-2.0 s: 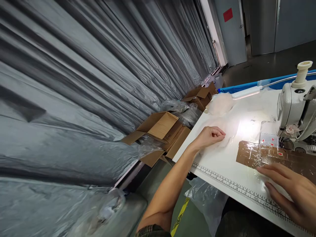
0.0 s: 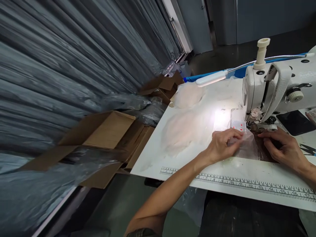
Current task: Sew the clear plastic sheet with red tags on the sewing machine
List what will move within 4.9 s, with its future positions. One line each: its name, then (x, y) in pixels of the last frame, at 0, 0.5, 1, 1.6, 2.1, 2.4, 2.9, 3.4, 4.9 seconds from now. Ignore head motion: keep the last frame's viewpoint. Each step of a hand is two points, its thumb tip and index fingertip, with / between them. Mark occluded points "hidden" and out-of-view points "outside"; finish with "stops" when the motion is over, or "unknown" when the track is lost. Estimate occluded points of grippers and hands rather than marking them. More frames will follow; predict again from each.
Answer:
translucent sheet: (244, 144) (237, 170) (244, 146) (243, 148) (238, 147) (232, 142) (235, 141) (237, 142) (241, 144)
left hand: (243, 142)/(242, 144) (236, 147)/(234, 140) (232, 135)/(236, 136) (243, 136)/(247, 140) (239, 137)/(237, 138) (240, 124)/(240, 124) (239, 150)/(237, 149) (241, 144)/(240, 144) (241, 145)/(241, 147)
right hand: (264, 138)/(257, 138) (249, 174)/(236, 165) (262, 134)/(259, 135) (256, 139)/(251, 136) (247, 147)/(248, 153) (245, 142)/(247, 141) (252, 139)/(243, 134) (259, 145)/(248, 144) (254, 141)/(245, 135)

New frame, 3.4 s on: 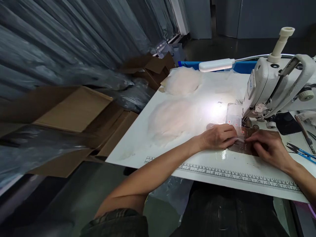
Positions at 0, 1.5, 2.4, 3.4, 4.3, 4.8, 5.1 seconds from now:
translucent sheet: (232, 137) (235, 139) (232, 139) (233, 138) (232, 131) (232, 128) (233, 128)
left hand: (236, 139)/(234, 140) (236, 141)/(235, 142) (237, 153)/(238, 134) (239, 138)/(238, 128) (239, 132)/(240, 123) stops
right hand: (253, 141)/(242, 140) (248, 138)/(239, 131) (250, 144)/(238, 139) (249, 144)/(239, 139) (248, 139)/(240, 133) stops

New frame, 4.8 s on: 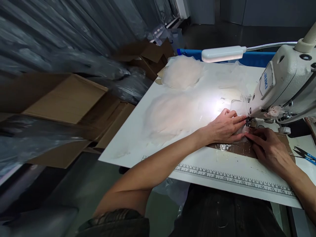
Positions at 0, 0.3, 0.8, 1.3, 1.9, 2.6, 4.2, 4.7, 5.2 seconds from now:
translucent sheet: (236, 128) (237, 128) (236, 129) (237, 128) (236, 124) (238, 121) (234, 114) (234, 111) (230, 107)
left hand: (245, 134)/(245, 123) (246, 134)/(245, 124) (244, 136)/(245, 122) (240, 144)/(240, 140) (240, 143)/(240, 140) (239, 142)/(241, 136) (242, 143)/(243, 123) (244, 138)/(246, 117) (240, 107)/(234, 96)

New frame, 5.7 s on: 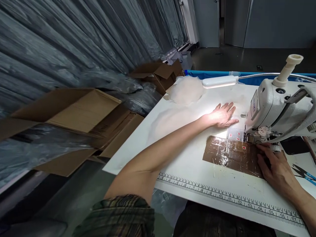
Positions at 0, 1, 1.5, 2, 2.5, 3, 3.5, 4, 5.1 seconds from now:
translucent sheet: (227, 118) (232, 103) hidden hidden hidden hidden hidden hidden hidden
translucent sheet: hidden hidden hidden (202, 135) (226, 154) (227, 155) (230, 151) (230, 147) (234, 152)
left hand: (238, 120)/(235, 108) (241, 102)/(242, 103) (220, 118)/(227, 115) (205, 138)/(202, 140) (226, 152)/(226, 149) (227, 152)/(225, 152) (235, 139)/(236, 137) (234, 124)/(237, 125) (242, 152)/(238, 143)
right hand: (259, 154)/(255, 147) (258, 156)/(253, 148) (259, 158)/(253, 149) (259, 159)/(253, 149) (259, 158)/(253, 148) (256, 164)/(249, 154) (245, 160)/(243, 159) (248, 150)/(247, 153) (247, 155)/(243, 152)

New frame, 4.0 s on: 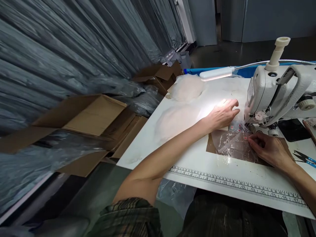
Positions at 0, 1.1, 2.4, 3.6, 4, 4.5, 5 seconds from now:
translucent sheet: (231, 138) (235, 142) (231, 144) (239, 143) stops
left hand: (234, 116)/(236, 117) (242, 141)/(238, 133) (242, 142)/(245, 137) (240, 142)/(238, 145) stops
right hand: (248, 139)/(248, 142) (247, 143)/(244, 141) (247, 145)/(242, 143) (253, 142)/(245, 135) (251, 142)/(244, 136) (257, 141)/(246, 134) (255, 146)/(243, 141)

